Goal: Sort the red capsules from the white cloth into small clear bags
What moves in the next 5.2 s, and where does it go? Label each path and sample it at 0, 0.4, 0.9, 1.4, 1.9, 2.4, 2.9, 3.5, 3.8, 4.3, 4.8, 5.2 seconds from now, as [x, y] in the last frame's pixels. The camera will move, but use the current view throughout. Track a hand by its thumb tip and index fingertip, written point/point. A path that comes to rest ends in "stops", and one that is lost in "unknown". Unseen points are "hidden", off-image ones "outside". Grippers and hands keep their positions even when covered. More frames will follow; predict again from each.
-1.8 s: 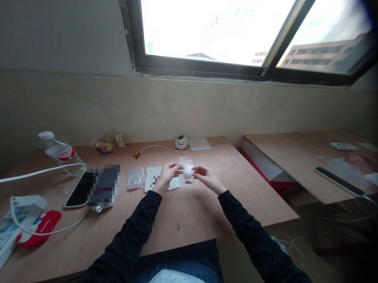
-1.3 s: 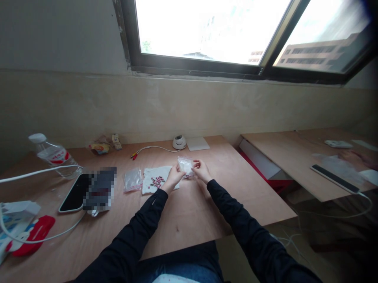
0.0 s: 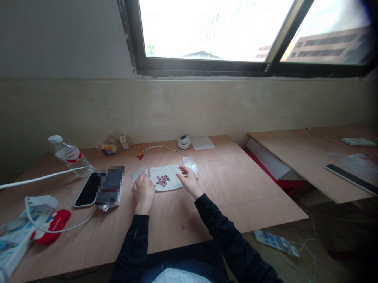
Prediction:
small clear zip bag: [139, 175] [139, 176] [138, 177] [138, 176] [139, 177] [138, 177] [139, 177] [155, 185] [156, 186] stops
left hand: [151, 180]/[153, 174] [143, 186]/[143, 182] [140, 186]/[141, 182] [139, 186]/[141, 183] [140, 187]/[141, 182] [139, 186]/[140, 182] [138, 183]/[140, 180] [156, 182]/[159, 182] [158, 184]/[161, 182] [157, 183]/[161, 183] [161, 188]/[163, 183] [161, 190]/[164, 182]
right hand: [178, 175]/[178, 168] [150, 185]/[146, 178] [150, 185]/[147, 178] [148, 186]/[146, 178] [149, 185]/[147, 178] [150, 184]/[147, 177] [149, 182]/[147, 177] [157, 181]/[153, 181] [159, 182]/[153, 183] [161, 186]/[156, 181] [163, 183]/[160, 183] [164, 183]/[161, 183]

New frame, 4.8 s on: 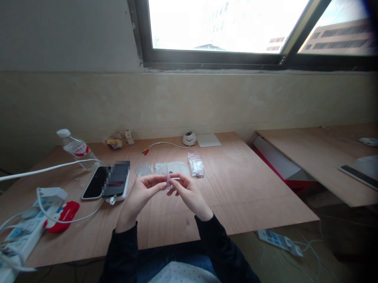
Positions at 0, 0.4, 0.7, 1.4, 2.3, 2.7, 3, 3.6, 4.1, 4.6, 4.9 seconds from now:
small clear zip bag: [168, 181] [169, 181] [169, 181] [169, 182] [170, 183] [172, 183] [174, 183] [173, 182] [174, 180] [177, 176] [170, 173]
left hand: [168, 184]/[170, 179] [169, 186]/[171, 178] [168, 186]/[170, 178] [172, 181]/[173, 186] [172, 180]/[172, 190] [173, 175]/[171, 188] [175, 177]/[175, 185] [173, 176]/[172, 185] [173, 176]/[173, 185] [176, 180]/[175, 189] [175, 180]/[175, 187]
right hand: [170, 179]/[167, 179] [171, 179]/[167, 179] [171, 179]/[167, 178] [170, 180]/[169, 185] [172, 181]/[168, 186] [173, 179]/[171, 185] [176, 177]/[173, 183] [175, 178]/[171, 180] [177, 176]/[175, 178] [186, 173]/[183, 173] [180, 178]/[175, 177]

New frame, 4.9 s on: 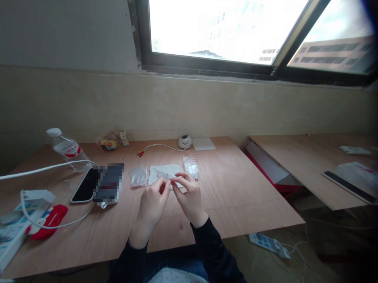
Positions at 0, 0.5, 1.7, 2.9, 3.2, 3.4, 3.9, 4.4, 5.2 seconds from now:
small clear zip bag: [165, 177] [171, 181] [169, 193] [166, 200] [166, 199] [167, 198] [152, 185] [142, 183] [145, 175]
left hand: [169, 184]/[170, 191] [171, 187]/[172, 192] [172, 199]/[178, 185] [175, 213]/[176, 192] [174, 211]/[175, 191] [174, 212]/[175, 187] [161, 192]/[157, 176] [150, 187]/[146, 174] [155, 177]/[149, 166]
right hand: [175, 183]/[170, 181] [171, 188]/[171, 176] [162, 195]/[162, 194] [166, 206]/[165, 203] [167, 206]/[166, 198] [167, 206]/[165, 195] [173, 178]/[173, 175] [165, 184]/[165, 181] [154, 185]/[154, 185]

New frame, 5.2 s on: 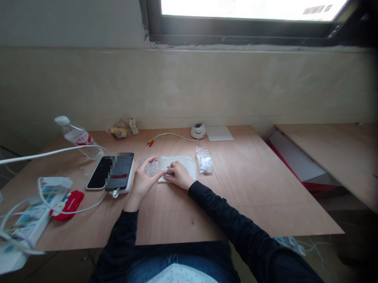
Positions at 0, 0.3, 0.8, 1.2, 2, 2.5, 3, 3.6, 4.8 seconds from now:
small clear zip bag: [154, 168] [160, 148] [174, 141] [167, 150] stops
left hand: [165, 171]/[158, 158] [168, 152]/[163, 140] [177, 147]/[181, 136] [165, 152]/[174, 146] [164, 155]/[172, 147] [163, 151]/[171, 146] [164, 146]/[174, 150] [163, 144]/[174, 148] [163, 147]/[171, 148]
right hand: [164, 177]/[164, 176] [172, 157]/[173, 158] [179, 131]/[178, 132] [172, 158]/[173, 158] [173, 160]/[173, 161] [172, 140]/[173, 142] [171, 141]/[171, 143] [176, 164]/[174, 163] [172, 142]/[172, 142]

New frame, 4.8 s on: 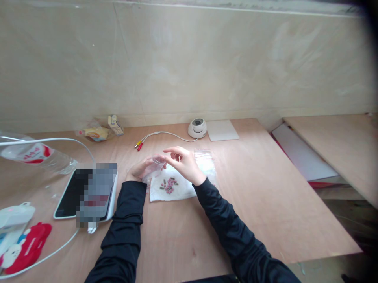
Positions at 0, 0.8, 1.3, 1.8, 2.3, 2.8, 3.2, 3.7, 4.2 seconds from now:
red capsule: hidden hidden [163, 180] [162, 175] [164, 156] hidden hidden hidden hidden
red capsule: hidden hidden hidden hidden hidden hidden [174, 176] [171, 154] hidden
right hand: [165, 156]/[165, 153] [165, 182]/[164, 181] [166, 184]/[165, 185] [163, 176]/[162, 178] [166, 156]/[164, 157] [173, 177]/[173, 176] [175, 179]/[175, 178] [173, 155]/[173, 154] [161, 167]/[162, 160]

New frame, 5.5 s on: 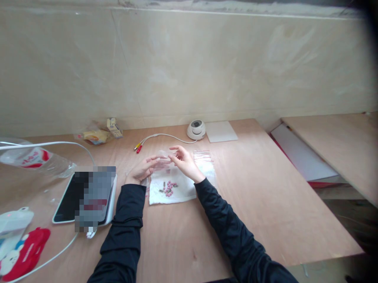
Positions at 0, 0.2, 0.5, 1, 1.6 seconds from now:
left hand: [161, 162]/[167, 157] [163, 163]/[167, 158] [165, 166]/[168, 158] [161, 154]/[157, 155] [162, 154]/[158, 155]

